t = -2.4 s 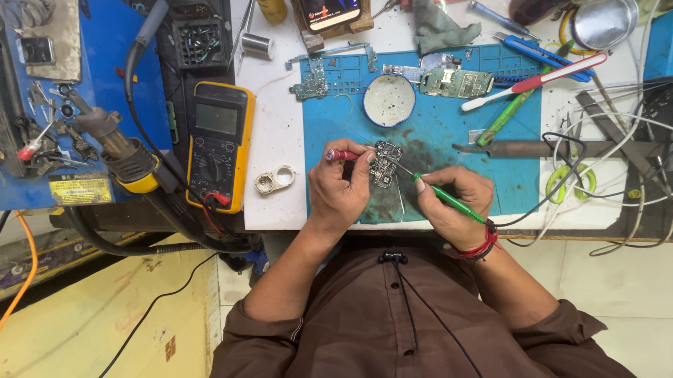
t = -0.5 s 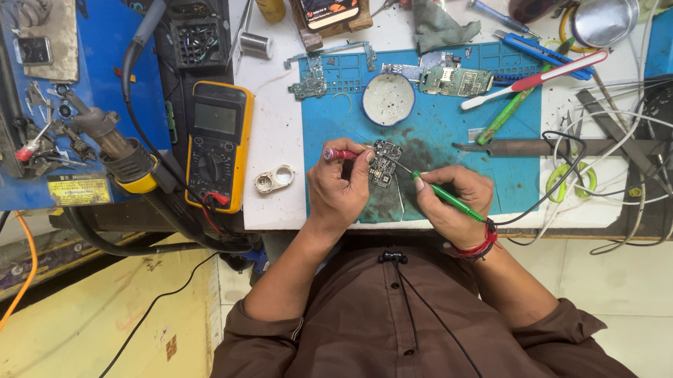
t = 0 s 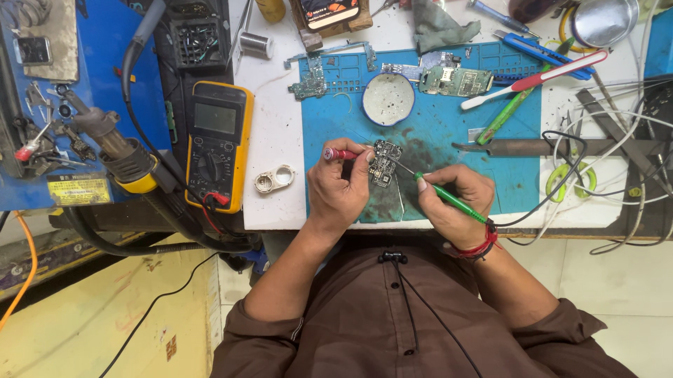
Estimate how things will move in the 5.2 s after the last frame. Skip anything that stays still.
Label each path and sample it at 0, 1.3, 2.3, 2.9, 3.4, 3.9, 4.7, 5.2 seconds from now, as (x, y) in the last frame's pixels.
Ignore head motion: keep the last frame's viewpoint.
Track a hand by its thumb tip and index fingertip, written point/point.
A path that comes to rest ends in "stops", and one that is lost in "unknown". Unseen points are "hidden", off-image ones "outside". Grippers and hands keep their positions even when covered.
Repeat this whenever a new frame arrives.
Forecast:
red multimeter probe: (346, 154) (345, 154) (318, 151) (349, 152) stops
green multimeter probe: (444, 194) (453, 197) (410, 157) (456, 192) (451, 193) stops
left hand: (370, 151)/(359, 149) (369, 151)/(358, 148) (337, 145)/(329, 140) (373, 150)/(361, 145) stops
right hand: (422, 179)/(429, 179) (432, 181)/(439, 183) (387, 173)/(393, 145) (433, 177)/(439, 170) (426, 178)/(433, 174) stops

